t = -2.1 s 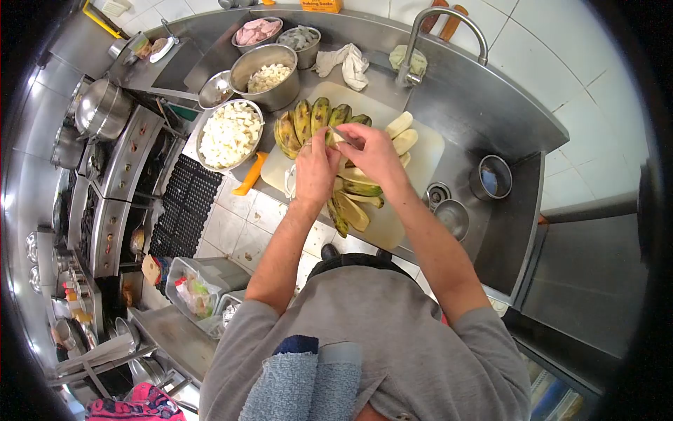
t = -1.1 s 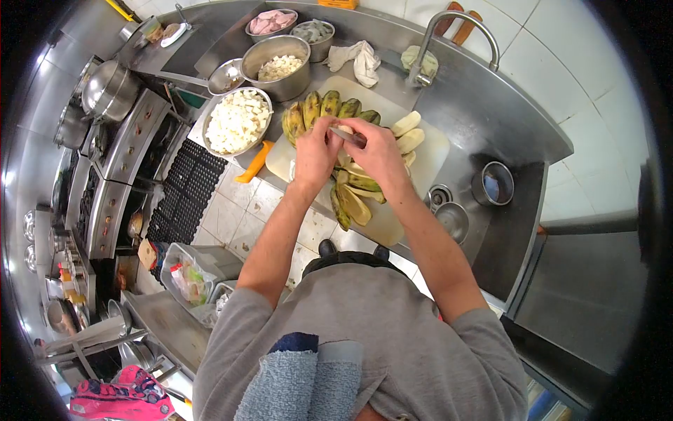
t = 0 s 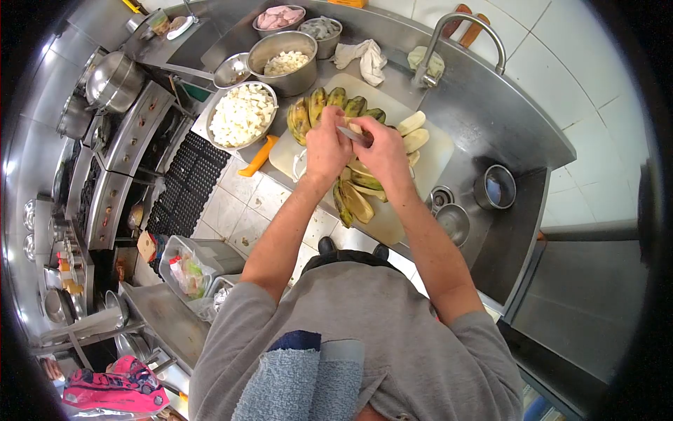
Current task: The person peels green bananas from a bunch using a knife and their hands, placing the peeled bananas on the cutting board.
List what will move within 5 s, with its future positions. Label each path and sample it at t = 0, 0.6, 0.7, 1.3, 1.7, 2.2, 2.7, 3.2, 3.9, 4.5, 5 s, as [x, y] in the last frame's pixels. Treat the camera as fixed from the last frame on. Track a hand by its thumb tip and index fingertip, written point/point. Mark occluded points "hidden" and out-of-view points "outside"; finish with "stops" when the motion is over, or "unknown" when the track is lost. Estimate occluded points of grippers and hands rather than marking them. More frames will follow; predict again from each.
small knife with white handle: [355, 136] [358, 133] [365, 136] [353, 148] [353, 145] [341, 132] [352, 122] [364, 145] [354, 155] [354, 151] [363, 158]
peeled banana: [352, 129] [348, 133] [348, 134] [336, 159] [336, 155] [329, 147] [342, 151] [351, 150] [345, 159] [344, 152] [352, 157]
left hand: [342, 119]/[338, 111] [341, 130]/[335, 115] [339, 135]/[334, 121] [352, 164]/[331, 147] [349, 160]/[331, 144] [345, 155]/[327, 138] [335, 160]/[332, 132] [337, 164]/[341, 130] [330, 166]/[343, 131] [331, 161]/[347, 127] [337, 163]/[347, 139]
right hand: [355, 138]/[356, 121] [354, 137]/[360, 126] [356, 140]/[359, 131] [352, 154]/[345, 145] [350, 150]/[346, 144] [335, 137]/[340, 135] [341, 135]/[351, 133] [347, 160]/[355, 146] [344, 168]/[347, 147] [345, 161]/[347, 142] [346, 162]/[353, 146]

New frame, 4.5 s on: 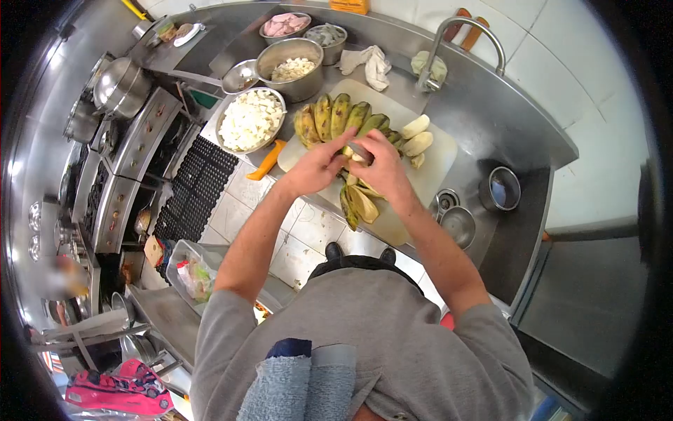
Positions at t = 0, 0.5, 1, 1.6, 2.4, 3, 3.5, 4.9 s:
small knife with white handle: [361, 153] [369, 160] [375, 154] [360, 162] [357, 159] [352, 155] [362, 157] [367, 178]
peeled banana: [351, 154] [357, 160] [357, 153] [354, 154] [349, 157] [349, 154] [354, 158] [356, 172]
left hand: [339, 163]/[354, 130] [345, 165]/[354, 141] [343, 159]/[351, 134] [345, 161]/[351, 135] [337, 143]/[343, 121] [339, 137]/[349, 118] [342, 132]/[353, 117] [328, 131]/[334, 115]
right hand: [352, 163]/[354, 144] [353, 164]/[359, 149] [359, 160]/[363, 141] [348, 171]/[347, 152] [348, 165]/[350, 153] [351, 163]/[350, 150] [357, 164]/[356, 151] [364, 182]/[362, 169]

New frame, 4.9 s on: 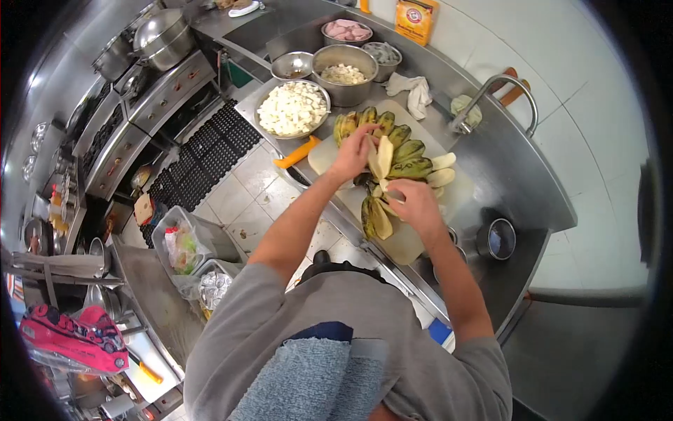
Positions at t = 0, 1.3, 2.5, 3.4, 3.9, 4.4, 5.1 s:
small knife with white handle: [395, 195] [455, 220] [430, 176] [419, 165] [429, 186] [429, 173] [430, 159]
peeled banana: [387, 186] [434, 212] [446, 204] stops
left hand: [370, 141]/[380, 129] [406, 190]/[409, 178] [420, 182]/[414, 160] [420, 183]/[410, 163] [417, 185]/[409, 159] stops
right hand: [392, 197]/[392, 185] [452, 187]/[445, 188] [432, 188]/[437, 168] [423, 173]/[428, 164] [424, 189]/[433, 173] [419, 169]/[417, 160] [413, 160]/[411, 158]

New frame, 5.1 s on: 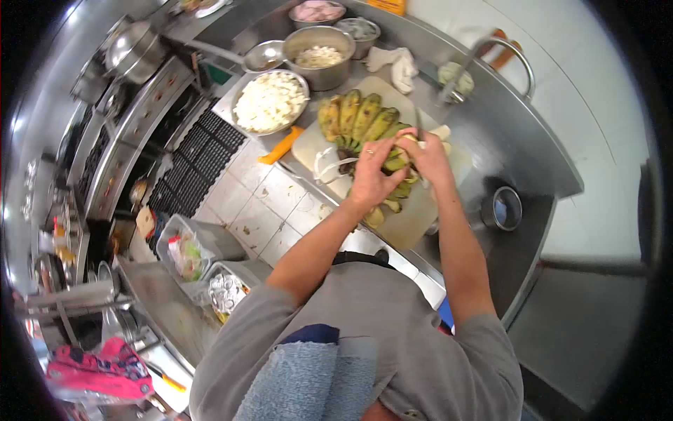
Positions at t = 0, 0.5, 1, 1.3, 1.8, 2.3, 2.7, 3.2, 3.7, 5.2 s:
small knife with white handle: [420, 137] [350, 156] [263, 186] [222, 212] [443, 188] [430, 195] [411, 201] [384, 196] [381, 191] [374, 232]
bunch of green bananas: [366, 147] [363, 150] [368, 147] [363, 145] [363, 152] [375, 156] [368, 156] [366, 159] stops
cut banana tips: [409, 140] [454, 127] [252, 202] hidden hidden hidden hidden hidden hidden hidden
left hand: [404, 168]/[394, 140] [401, 178]/[393, 150] [414, 173]/[408, 146] [405, 176]/[401, 151] [406, 176]/[397, 151] [405, 177]/[407, 156] stops
right hand: [401, 141]/[400, 138] [437, 125]/[437, 119] [256, 202]/[242, 189] [207, 231]/[207, 206] [440, 162]/[432, 173] [431, 186]/[425, 171] [403, 203]/[421, 189] [374, 199]/[403, 189] [363, 197]/[394, 189] [361, 221]/[379, 217]

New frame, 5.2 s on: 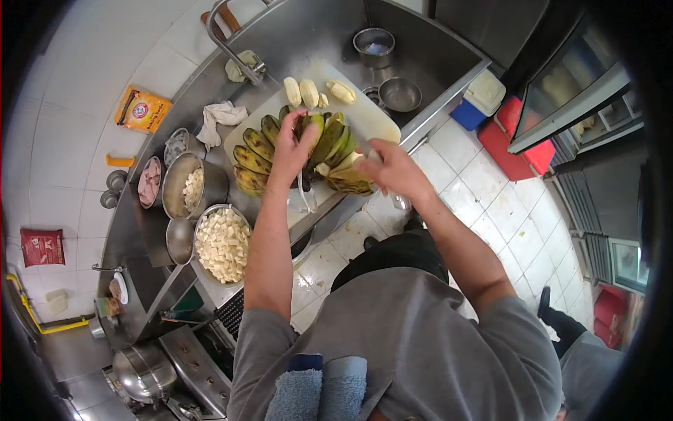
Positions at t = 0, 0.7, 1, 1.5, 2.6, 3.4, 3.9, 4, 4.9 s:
small knife with white handle: [372, 156] [304, 107] [304, 102] [310, 102] [317, 111] [314, 118] hidden hidden hidden
bunch of green bananas: [300, 155] [286, 159] [284, 158] [283, 156] [288, 152] [289, 154] [300, 153] [307, 153] [303, 161]
left hand: [314, 125]/[307, 113] [293, 137]/[282, 124] [301, 138]/[288, 125] [308, 133]/[294, 122] [297, 129]/[288, 118] [303, 135]/[294, 121] [307, 127]/[296, 120] [308, 119]/[296, 121] [295, 127]/[288, 127]
right hand: [358, 166]/[358, 149] [295, 128]/[302, 124] [295, 122]/[297, 118] [303, 119]/[301, 115] [306, 135]/[316, 126] [313, 134]/[308, 120] [312, 136]/[310, 128] [312, 132]/[311, 126] [305, 130]/[305, 125]

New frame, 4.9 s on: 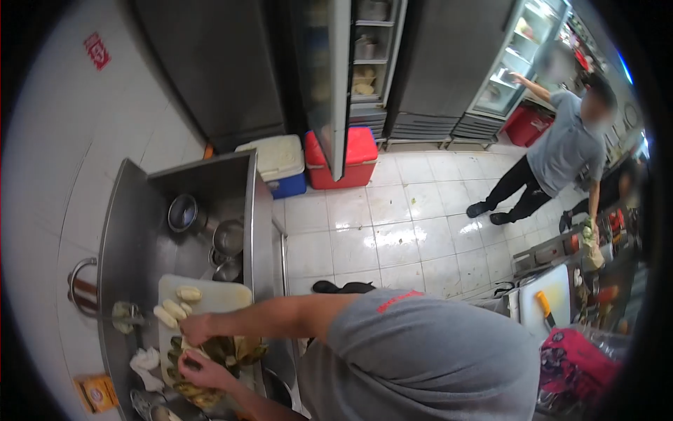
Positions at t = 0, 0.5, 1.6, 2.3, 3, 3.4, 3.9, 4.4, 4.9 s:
small knife with white handle: hidden hidden hidden hidden [163, 307] [174, 350] stops
bunch of green bananas: [210, 366] [211, 363] [210, 365] [210, 367] [189, 374] [191, 367] [202, 370] stops
peeled banana: [190, 345] hidden hidden [194, 341] [182, 308] [180, 294] stops
peeled banana: hidden hidden hidden [195, 359] [183, 365] [184, 363] [182, 361] [182, 367] [192, 360]
left hand: [185, 353]/[182, 355] [186, 350]/[183, 347] [188, 357]/[185, 352] [184, 367]/[182, 362] [191, 362]/[178, 366] [193, 366]/[182, 375] [191, 361]/[178, 370] [189, 358]/[176, 362] [182, 362]/[177, 364]
right hand: [194, 342]/[191, 337] [196, 342]/[195, 337] [197, 345]/[195, 339] [203, 345]/[198, 339] [170, 328]/[168, 315] [185, 360]/[181, 361] [187, 362]/[179, 367] [183, 361]/[178, 366] [181, 362]/[181, 368]

